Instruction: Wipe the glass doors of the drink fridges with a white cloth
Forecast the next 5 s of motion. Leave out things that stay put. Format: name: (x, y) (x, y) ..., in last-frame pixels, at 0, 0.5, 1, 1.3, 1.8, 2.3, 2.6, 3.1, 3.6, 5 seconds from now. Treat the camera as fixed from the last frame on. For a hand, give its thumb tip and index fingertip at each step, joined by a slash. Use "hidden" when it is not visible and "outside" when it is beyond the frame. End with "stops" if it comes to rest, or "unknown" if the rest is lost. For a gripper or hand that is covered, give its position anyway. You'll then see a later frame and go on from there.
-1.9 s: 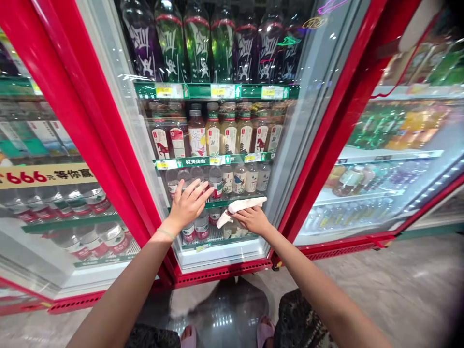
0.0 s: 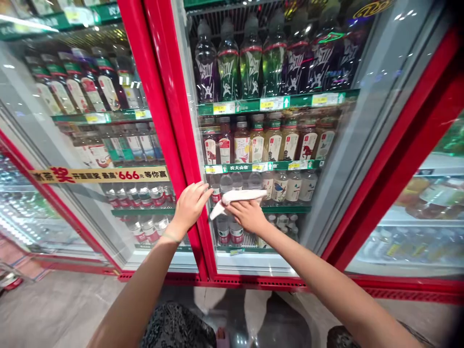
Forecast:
white cloth: (239, 197) (225, 189) (224, 184) (228, 165) (213, 66) outside outside outside outside hidden
red-framed glass fridge door with yellow banner: (102, 135) (102, 135) (102, 135) (102, 135) (102, 135) (102, 135) (102, 135) (102, 135) outside hidden
left hand: (203, 198)/(214, 190) (191, 198)/(199, 186) (195, 177)/(201, 167) (188, 142)/(195, 124) outside outside outside outside outside unknown
right hand: (234, 212)/(226, 203) (220, 206)/(210, 200) (221, 197)/(211, 193) (227, 173)/(217, 174) (219, 74)/(200, 72) outside outside outside outside unknown

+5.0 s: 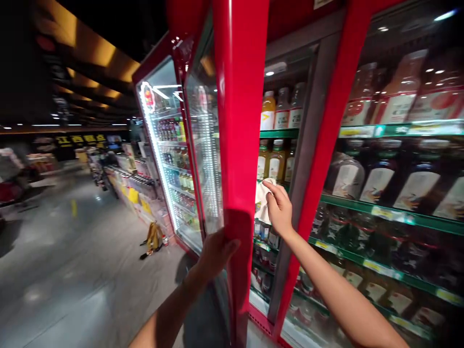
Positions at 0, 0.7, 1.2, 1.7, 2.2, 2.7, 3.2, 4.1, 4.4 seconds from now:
white cloth: (264, 200) (166, 180) (145, 150) (169, 130) (180, 101) (161, 101) (174, 104) (134, 92) (113, 91)
red-framed glass fridge door with yellow banner: (221, 198) (134, 228) (138, 182) (157, 173) (151, 160) (148, 159) (148, 160) (157, 160) (157, 157)
left hand: (239, 238)/(232, 245) (68, 224)/(38, 205) (124, 174)/(110, 150) (108, 170)/(108, 151) (135, 139)/(124, 120) (129, 140)/(121, 122) (129, 141)/(120, 123) (110, 159)/(108, 140) (107, 160)/(104, 143)
right hand: (270, 193)/(262, 183) (174, 177)/(168, 167) (135, 158)/(127, 144) (164, 130)/(158, 121) (173, 103)/(170, 95) (157, 103)/(153, 91) (162, 101)/(163, 96) (113, 98)/(109, 82) (97, 98)/(85, 77)

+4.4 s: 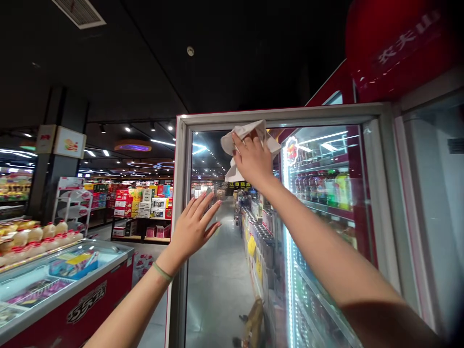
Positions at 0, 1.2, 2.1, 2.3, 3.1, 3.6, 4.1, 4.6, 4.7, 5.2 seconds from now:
white cloth: (248, 145) (207, 161) (218, 189) (228, 180) (262, 194) (304, 204) (357, 205) (350, 237) (362, 241) (313, 250)
red-framed glass fridge door with yellow banner: (283, 242) (283, 245) (276, 257) (277, 256) (273, 267) (267, 260) (268, 259) (270, 259) (266, 258) (270, 261)
left hand: (218, 222)/(222, 202) (190, 251)/(199, 248) (197, 257)/(205, 259) (197, 259)/(206, 258) (213, 219)/(221, 204) (212, 229)/(226, 217) (213, 234)/(228, 224) (214, 237)/(228, 226) (214, 237)/(228, 226) (217, 248)/(233, 236)
right hand: (231, 154)/(229, 137) (195, 172)/(193, 155) (205, 199)/(196, 185) (211, 198)/(201, 184) (253, 204)/(244, 185) (294, 207)/(286, 184) (332, 218)/(332, 194) (329, 248)/(323, 222) (338, 250)/(336, 224) (298, 268)/(288, 241)

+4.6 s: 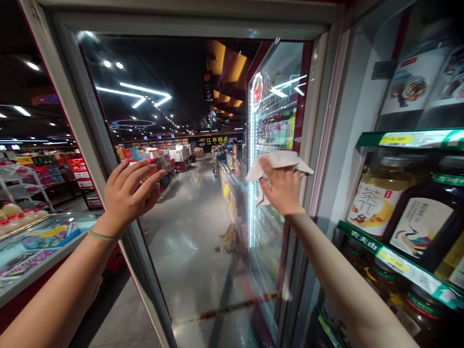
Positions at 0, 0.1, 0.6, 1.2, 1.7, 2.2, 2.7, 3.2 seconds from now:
white cloth: (278, 167) (285, 168) (251, 182) (228, 180) (181, 182) (149, 175) (161, 225) (195, 205)
red-framed glass fridge door with yellow banner: (210, 193) (208, 193) (213, 195) (197, 204) (194, 207) (190, 212) (189, 214) (188, 209)
left hand: (157, 184)/(164, 172) (156, 184)/(165, 172) (165, 193)/(176, 180) (155, 211)/(165, 204) (145, 233)/(153, 227) (128, 255)/(133, 253) (123, 257)/(126, 255) (135, 259)/(139, 256)
right hand: (262, 178)/(262, 158) (268, 178)/(271, 158) (239, 196)/(231, 178) (219, 193)/(214, 172) (178, 193)/(165, 177) (143, 199)/(134, 184) (152, 233)/(152, 224) (178, 224)/(173, 207)

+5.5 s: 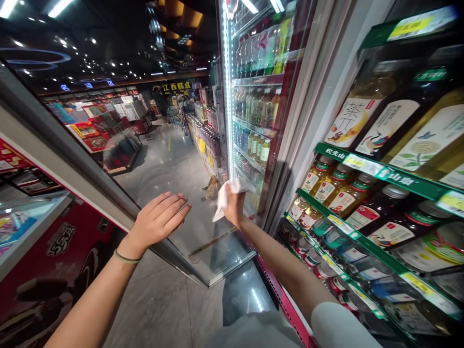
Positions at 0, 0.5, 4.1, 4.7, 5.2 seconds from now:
white cloth: (231, 195) (207, 205) (261, 210) (247, 213) (252, 208)
red-framed glass fridge door with yellow banner: (188, 155) (176, 163) (204, 163) (190, 163) (199, 160)
left hand: (185, 214)/(192, 210) (161, 234)/(173, 228) (211, 235)/(184, 227) (207, 229)/(185, 220) (202, 222)/(188, 210)
right hand: (224, 196)/(222, 185) (200, 212)/(196, 203) (249, 208)/(251, 203) (241, 216)/(240, 210) (241, 212)/(240, 207)

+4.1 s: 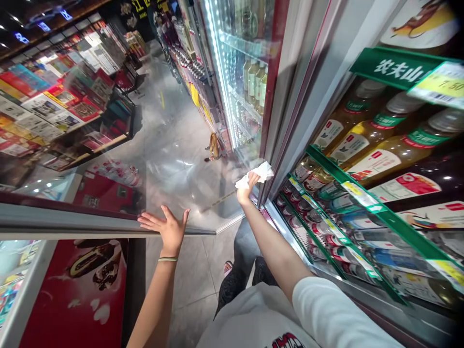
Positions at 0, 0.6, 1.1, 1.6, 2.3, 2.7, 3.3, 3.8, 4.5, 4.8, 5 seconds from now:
white cloth: (255, 176) (239, 181) (244, 174) (246, 170) (249, 176) (218, 186) (201, 190) (185, 197) (165, 202) (170, 207) (177, 208)
red-framed glass fridge door with yellow banner: (170, 126) (152, 129) (164, 122) (176, 149) (200, 201) (201, 196) (204, 199) (210, 193) (209, 185) (207, 192) (206, 193)
left hand: (192, 211)/(162, 206) (189, 204)/(165, 197) (185, 196)/(168, 185) (184, 197)/(168, 188) (188, 207)/(172, 205) (185, 204)/(170, 203) (184, 206)/(165, 206) (180, 217)/(174, 223) (174, 211)/(160, 210) (175, 213)/(163, 213) (175, 214)/(163, 213)
right hand: (240, 175)/(244, 168) (231, 185)/(230, 177) (232, 179)/(232, 174) (237, 176)/(235, 166) (240, 182)/(241, 168) (216, 189)/(209, 180) (197, 195)/(189, 186) (183, 203)/(167, 199) (166, 207)/(149, 209) (174, 210)/(160, 215) (177, 211)/(164, 212)

